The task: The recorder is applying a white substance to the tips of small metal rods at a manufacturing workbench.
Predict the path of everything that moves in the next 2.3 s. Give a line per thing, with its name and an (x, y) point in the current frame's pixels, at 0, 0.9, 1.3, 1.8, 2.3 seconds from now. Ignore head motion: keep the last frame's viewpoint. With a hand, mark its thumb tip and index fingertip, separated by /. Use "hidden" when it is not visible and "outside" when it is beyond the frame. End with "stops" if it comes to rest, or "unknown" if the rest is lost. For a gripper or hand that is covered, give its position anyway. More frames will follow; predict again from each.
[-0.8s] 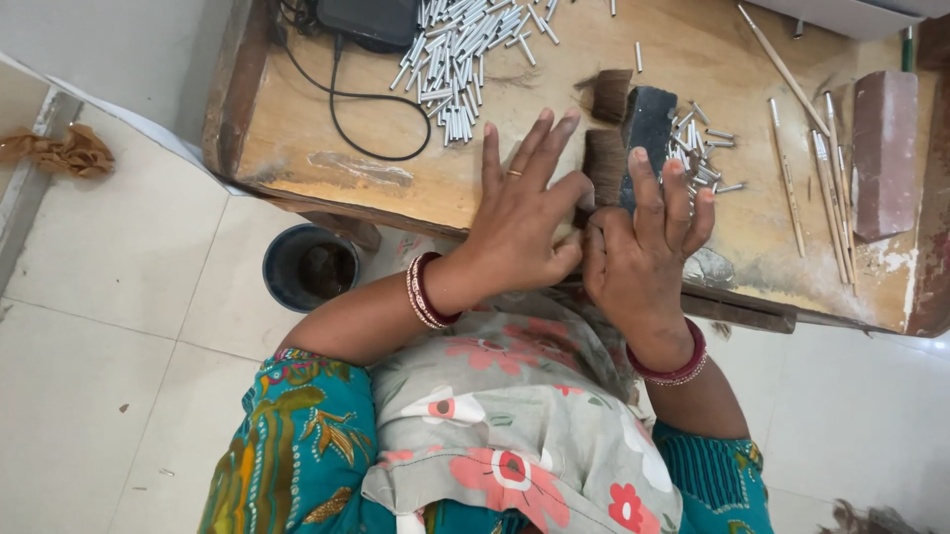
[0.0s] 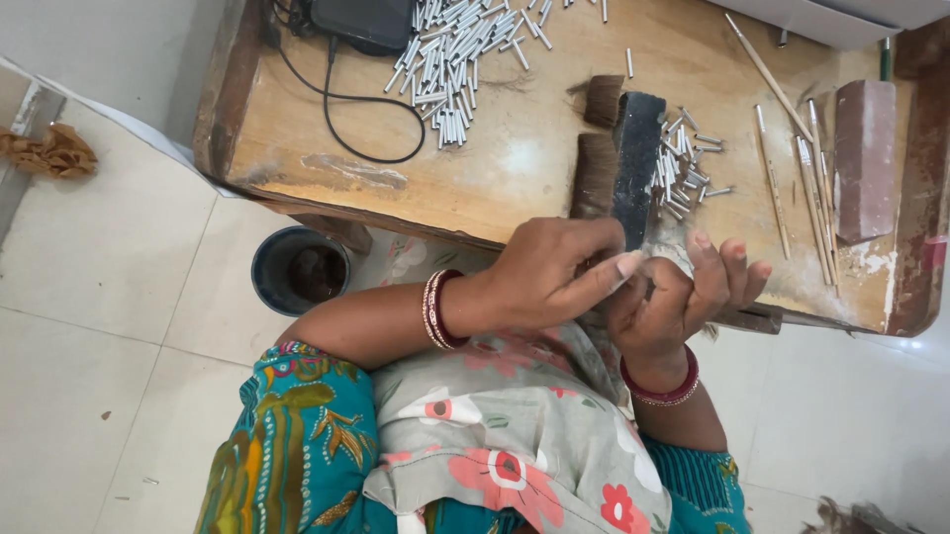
small tuft of brown bristles: (647, 285) (636, 281) (685, 282) (697, 277) hidden
left hand: (627, 266)/(609, 259) (631, 276)/(618, 275) (563, 142)/(567, 119) (587, 133)/(610, 112) (635, 253)/(642, 252)
right hand: (637, 268)/(654, 265) (616, 289)/(635, 261) (666, 272)/(670, 264) (679, 274)/(684, 264) (682, 291)/(679, 274)

